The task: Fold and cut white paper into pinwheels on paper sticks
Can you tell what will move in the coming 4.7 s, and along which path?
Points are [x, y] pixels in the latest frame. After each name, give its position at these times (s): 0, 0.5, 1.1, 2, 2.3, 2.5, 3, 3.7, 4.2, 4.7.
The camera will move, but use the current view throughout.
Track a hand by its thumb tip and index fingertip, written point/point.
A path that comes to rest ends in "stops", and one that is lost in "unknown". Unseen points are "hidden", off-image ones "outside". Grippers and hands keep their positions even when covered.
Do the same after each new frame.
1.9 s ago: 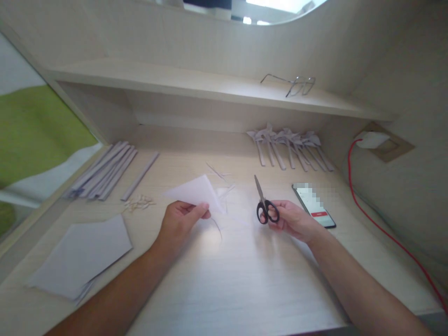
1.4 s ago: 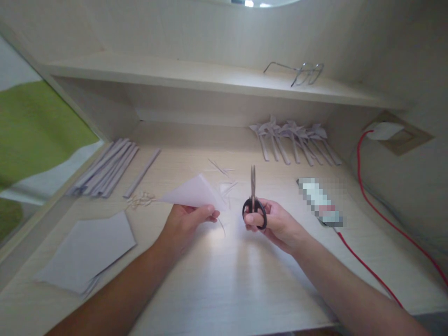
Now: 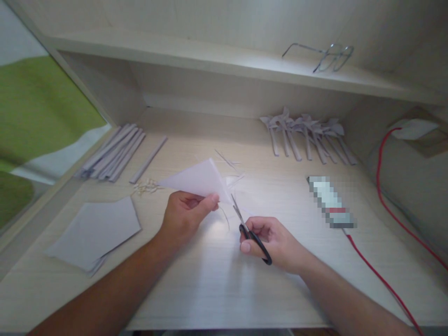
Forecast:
folded white paper: [201, 181] [202, 183] [200, 184] [202, 188] [206, 190] [207, 190] [213, 194] [216, 195] stops
left hand: [219, 196]/[218, 208] [224, 201]/[219, 209] [221, 199]/[216, 210] [222, 200]/[219, 209] [224, 203]/[220, 214] [224, 202]/[220, 215] [227, 208]/[222, 220] stops
right hand: [237, 251]/[246, 246] [236, 250]/[249, 246] [235, 244]/[251, 245] [236, 245]/[250, 245] [235, 243]/[250, 244] [236, 242]/[251, 244] [236, 243]/[250, 244] [237, 239]/[251, 242] stops

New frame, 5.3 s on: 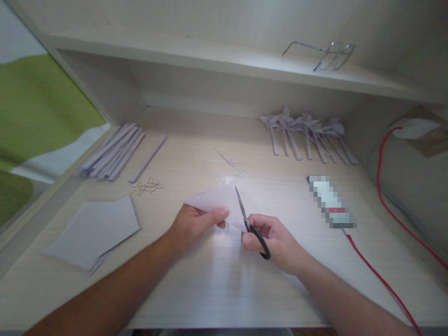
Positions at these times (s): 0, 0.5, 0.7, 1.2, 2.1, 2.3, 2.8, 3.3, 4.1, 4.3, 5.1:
black-handled scissors: [249, 224] [249, 222] [248, 221] [261, 208] [274, 209] [275, 198] [276, 206] stops
folded white paper: [221, 202] [223, 202] [223, 202] [228, 214] [241, 221] [238, 197] [243, 202] [253, 216] [254, 219] [252, 220] [243, 217]
left hand: [228, 211]/[223, 222] [230, 212]/[224, 226] [230, 212]/[224, 226] [234, 224]/[228, 229] [233, 210]/[234, 209] [225, 205]/[226, 197] [229, 208]/[225, 199] [238, 218]/[238, 213] [238, 231]/[242, 207] [237, 220]/[237, 206] [230, 216]/[230, 205]
right hand: [237, 244]/[248, 240] [238, 238]/[250, 240] [237, 235]/[251, 241] [243, 226]/[251, 225] [252, 215]/[259, 218] [261, 206]/[267, 208] [280, 214]/[285, 218] [266, 200]/[266, 214] [265, 200]/[265, 209] [262, 202]/[262, 210] [256, 206]/[256, 213]

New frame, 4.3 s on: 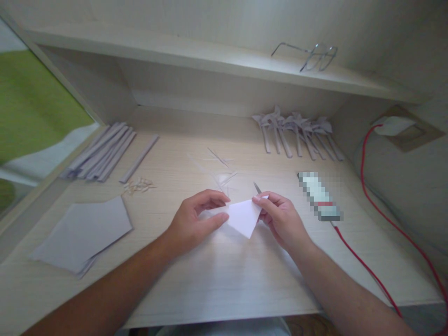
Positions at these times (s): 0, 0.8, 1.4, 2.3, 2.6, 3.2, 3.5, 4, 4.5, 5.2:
folded white paper: [244, 216] [235, 213] [229, 213] [233, 225] [240, 215] [235, 219] [236, 220] [236, 218] [238, 228] [239, 217]
left hand: [229, 216]/[229, 202] [222, 211]/[223, 201] [216, 207]/[218, 200] [222, 212]/[227, 196] [231, 220]/[231, 215] [225, 218]/[229, 215] [228, 214]/[231, 208] [220, 207]/[225, 205] [224, 215]/[232, 215] [224, 206]/[227, 203]
right hand: [253, 197]/[254, 206] [248, 202]/[248, 209] [235, 230]/[234, 209] [237, 224]/[245, 231] [237, 218]/[235, 218] [241, 218]/[237, 214] [243, 213]/[240, 208] [250, 217]/[242, 209] [241, 227]/[234, 219] [250, 213]/[240, 208]

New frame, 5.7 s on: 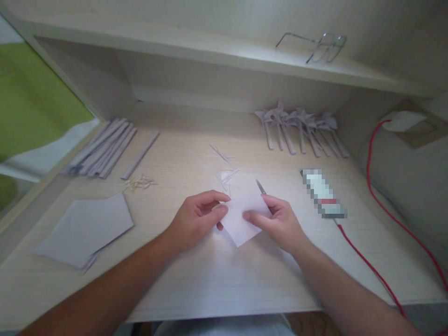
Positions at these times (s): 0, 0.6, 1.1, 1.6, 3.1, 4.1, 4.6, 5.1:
left hand: [231, 210]/[232, 205] [223, 204]/[228, 202] [223, 207]/[231, 208] [227, 206]/[234, 191] [240, 231]/[234, 244] [233, 221]/[221, 235] [239, 231]/[228, 236] [237, 225]/[227, 233]
right hand: [245, 214]/[244, 210] [251, 209]/[247, 204] [249, 216]/[241, 207] [244, 217]/[241, 212] [248, 202]/[250, 205] [245, 209]/[246, 212] [247, 203]/[248, 215] [246, 202]/[248, 216]

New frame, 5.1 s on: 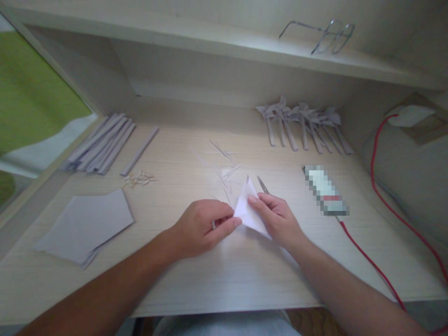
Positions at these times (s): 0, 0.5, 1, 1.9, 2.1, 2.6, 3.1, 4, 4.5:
folded white paper: [248, 209] [250, 209] [253, 214] [241, 198] [237, 193] [236, 190] [247, 218] [244, 230] [238, 233]
left hand: [238, 221]/[228, 230] [239, 217]/[231, 232] [239, 221]/[232, 236] [229, 202]/[223, 222] [225, 197]/[220, 216] [226, 198]/[221, 216] [238, 222]/[226, 236] [238, 220]/[234, 231] [237, 219]/[234, 232]
right hand: [248, 198]/[249, 212] [250, 198]/[251, 212] [254, 197]/[258, 210] [243, 208]/[245, 220] [244, 210]/[251, 222] [245, 211]/[256, 218] [250, 201]/[250, 203] [252, 204]/[252, 204] [250, 210]/[247, 205]

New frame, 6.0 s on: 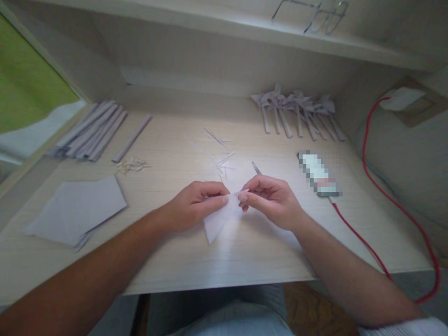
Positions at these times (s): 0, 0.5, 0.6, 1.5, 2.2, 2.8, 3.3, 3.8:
folded white paper: [221, 213] [220, 206] [222, 198] [226, 181] [239, 189] [238, 185] [225, 175] [217, 175]
left hand: [229, 200]/[229, 209] [227, 195]/[222, 196] [225, 190]/[218, 188] [225, 186]/[223, 190] [230, 187]/[224, 193] [228, 188]/[224, 192] [223, 182]/[220, 196] [227, 188]/[221, 201]
right hand: [239, 198]/[242, 199] [240, 193]/[245, 197] [243, 187]/[248, 192] [244, 184]/[246, 186] [237, 199]/[237, 205] [236, 201]/[240, 209] [236, 196]/[239, 207] [237, 196]/[237, 206]

